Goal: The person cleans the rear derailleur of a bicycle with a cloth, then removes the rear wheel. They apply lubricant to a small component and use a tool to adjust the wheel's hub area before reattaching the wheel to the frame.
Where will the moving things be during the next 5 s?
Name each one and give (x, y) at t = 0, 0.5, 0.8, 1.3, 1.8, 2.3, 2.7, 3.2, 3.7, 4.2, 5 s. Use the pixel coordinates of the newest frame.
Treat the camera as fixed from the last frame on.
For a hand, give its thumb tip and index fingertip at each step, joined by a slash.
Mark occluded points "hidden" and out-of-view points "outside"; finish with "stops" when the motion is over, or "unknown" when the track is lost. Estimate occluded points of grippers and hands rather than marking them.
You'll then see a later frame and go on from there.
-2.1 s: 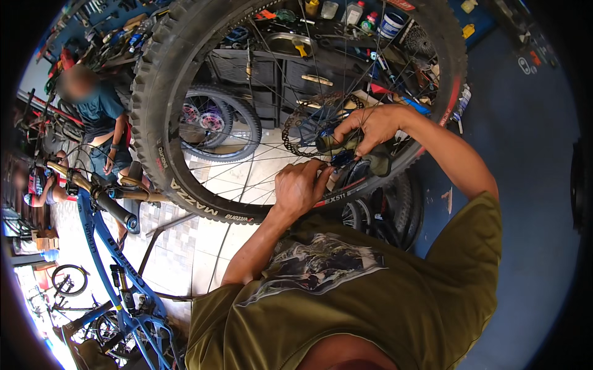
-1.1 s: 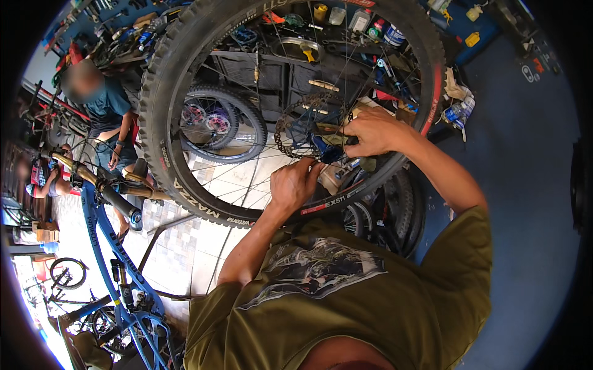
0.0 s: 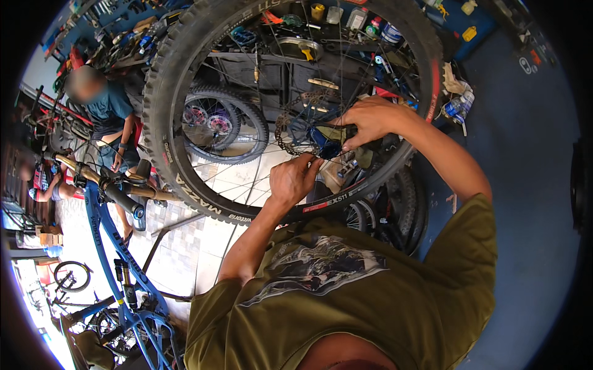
mountain bike wheel with blue hub and red-labelled tyre: (301, 106) (303, 106) (290, 111) (282, 113) (283, 114) (285, 109) (286, 110) (315, 87) (361, 104) (367, 88) (328, 106)
olive green and black cloth: (347, 141) (360, 138) (368, 120) (326, 134) (332, 149) (321, 151) (338, 176) (353, 115) (368, 102) (405, 95) (367, 136)
left hand: (319, 161)/(311, 161) (326, 164)/(317, 160) (315, 155)/(303, 153) (308, 155)/(296, 155) (308, 158)/(297, 159) (307, 159)/(298, 157) (300, 152)/(290, 157) (319, 147)/(314, 141) (345, 177)/(343, 163) (358, 154)/(333, 152) (332, 164)/(308, 166)
right hand: (350, 152)/(331, 127) (351, 137)/(351, 120) (363, 110)/(371, 99) (322, 130)/(325, 106) (315, 136)/(309, 136) (313, 132)/(310, 119) (354, 153)/(342, 153) (378, 85)/(365, 94) (367, 44)/(360, 57) (419, 27)/(412, 39) (383, 155)/(357, 134)

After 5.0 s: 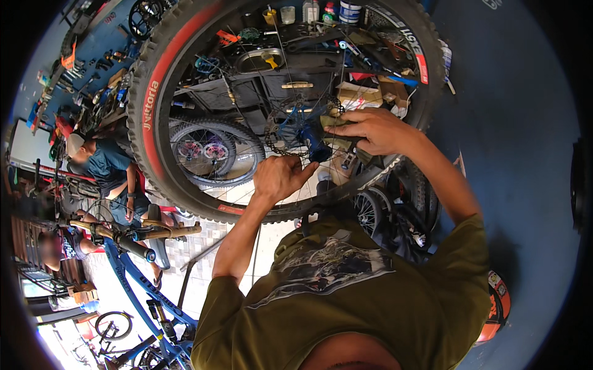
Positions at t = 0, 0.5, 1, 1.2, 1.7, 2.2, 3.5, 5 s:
mountain bike wheel with blue hub and red-labelled tyre: (295, 111) (291, 115) (298, 114) (295, 113) (290, 114) (283, 117) (288, 120) (279, 99)
olive green and black cloth: (341, 129) (347, 140) (338, 157) (340, 156) (335, 154) (326, 152) (328, 151) (315, 123)
left hand: (315, 166)/(294, 174) (314, 176)/(290, 184) (315, 183)/(295, 190) (314, 181)/(293, 187) (309, 178)/(290, 186) (307, 179)/(288, 188) (306, 178)/(288, 185) (305, 146)/(312, 150)
right hand: (363, 142)/(330, 131) (355, 128)/(332, 121) (338, 172)/(318, 160) (336, 169)/(320, 157) (326, 172)/(306, 146) (323, 171)/(312, 148) (317, 174)/(315, 143) (316, 70)/(303, 68)

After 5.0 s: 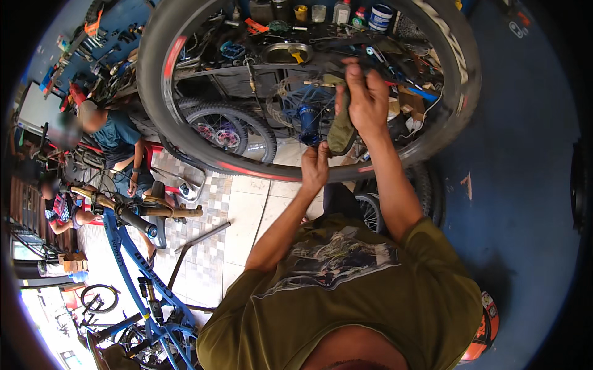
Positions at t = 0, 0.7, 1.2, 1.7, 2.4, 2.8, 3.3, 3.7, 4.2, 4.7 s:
mountain bike wheel with blue hub and red-labelled tyre: (306, 92) (346, 106) (339, 108) (333, 107) (338, 109) (339, 110) (349, 115) (348, 112) (334, 113) (317, 111)
olive green and black cloth: (341, 120) (361, 124) (399, 112) (376, 117) (381, 148) (384, 155) (385, 162) (398, 170) (379, 147) (410, 143)
left hand: (324, 143)/(329, 148) (342, 162)/(325, 154) (348, 161)/(328, 167) (347, 162)/(328, 170) (357, 167)/(339, 170) (358, 170)/(342, 173) (365, 181)/(346, 181) (362, 172)/(344, 176) (352, 169)/(337, 175) (339, 165)/(323, 171)
right hand: (350, 69)/(337, 66) (373, 53)/(359, 56) (398, 99)/(405, 82) (378, 132)/(379, 119) (376, 146)/(351, 138) (376, 167)/(365, 141) (378, 178)/(370, 157) (377, 173)/(395, 146) (364, 167)/(390, 148) (414, 131)/(417, 109)

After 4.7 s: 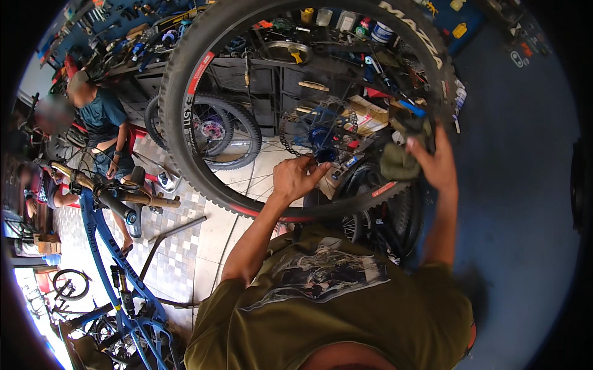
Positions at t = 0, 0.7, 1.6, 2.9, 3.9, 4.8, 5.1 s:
mountain bike wheel with blue hub and red-labelled tyre: (313, 111) (288, 118) (288, 117) (286, 116) (277, 117) (260, 108) (297, 95)
olive green and black cloth: (402, 153) (322, 171) (306, 173) (313, 160) (318, 139) (362, 203) (342, 156)
left hand: (328, 167)/(310, 172) (292, 170)/(279, 178) (281, 172)/(275, 184) (286, 157)/(279, 168) (303, 159)/(295, 152) (259, 127)/(253, 136) (257, 93)/(249, 107)
right hand: (407, 141)/(412, 121) (317, 156)/(309, 138) (291, 171)/(281, 159) (291, 155)/(296, 141) (324, 155)/(313, 134) (378, 186)/(375, 186) (350, 145)/(348, 139)

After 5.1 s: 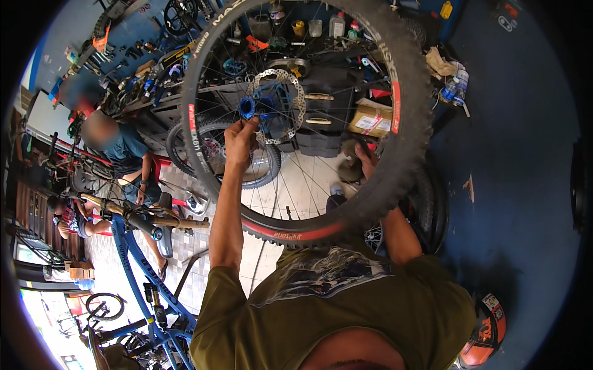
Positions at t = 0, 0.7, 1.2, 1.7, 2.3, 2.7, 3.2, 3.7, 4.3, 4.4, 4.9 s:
mountain bike wheel with blue hub and red-labelled tyre: (292, 111) (211, 93) (258, 81) (235, 93) (228, 101) (230, 100) (234, 95) (237, 98) stops
olive green and black cloth: (352, 161) (259, 203) (272, 159) (359, 133) (322, 92) (339, 128) (338, 123) (335, 97) (317, 104) (330, 120) (312, 97)
left hand: (255, 117)/(251, 131) (252, 88)/(251, 104) (270, 91)/(275, 109) (271, 95)/(281, 113) (274, 102)/(284, 113) (274, 101)/(287, 112) (274, 99)/(283, 112) (268, 101)/(280, 114) (266, 100)/(274, 121) (264, 102)/(275, 119) (263, 101)/(270, 122)
right hand: (356, 148)/(355, 143) (189, 151)/(199, 131) (215, 120)/(224, 111) (341, 123)/(329, 108) (331, 100)/(319, 94) (331, 97)/(319, 99) (338, 89)/(335, 97) (338, 110)/(324, 86) (315, 115)/(310, 89) (321, 108)/(315, 82) (308, 103)/(299, 82)

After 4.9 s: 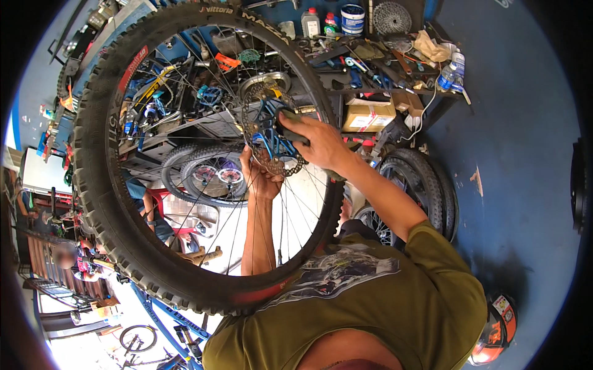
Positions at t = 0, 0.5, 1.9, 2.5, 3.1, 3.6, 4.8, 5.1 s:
mountain bike wheel with blue hub and red-labelled tyre: (219, 153) (217, 155) (214, 157) (215, 157) (216, 164) (207, 168) (247, 298) (257, 288)
olive green and black cloth: (298, 134) (300, 137) (289, 130) (302, 138) (304, 145) (368, 131) hidden hidden
left hand: (245, 144)/(257, 167) (244, 145)/(259, 166) (244, 149)/(264, 156) (246, 145)/(262, 163) (246, 146)/(262, 165) (125, 263)/(119, 217) (253, 285)/(238, 274) (256, 283)/(242, 275)
right hand: (295, 141)/(280, 120) (297, 141)/(278, 122) (297, 148)/(269, 119) (316, 150)/(284, 150) (325, 157)/(289, 158) (368, 131)/(363, 105) (364, 209)/(366, 201) (370, 206)/(364, 194)

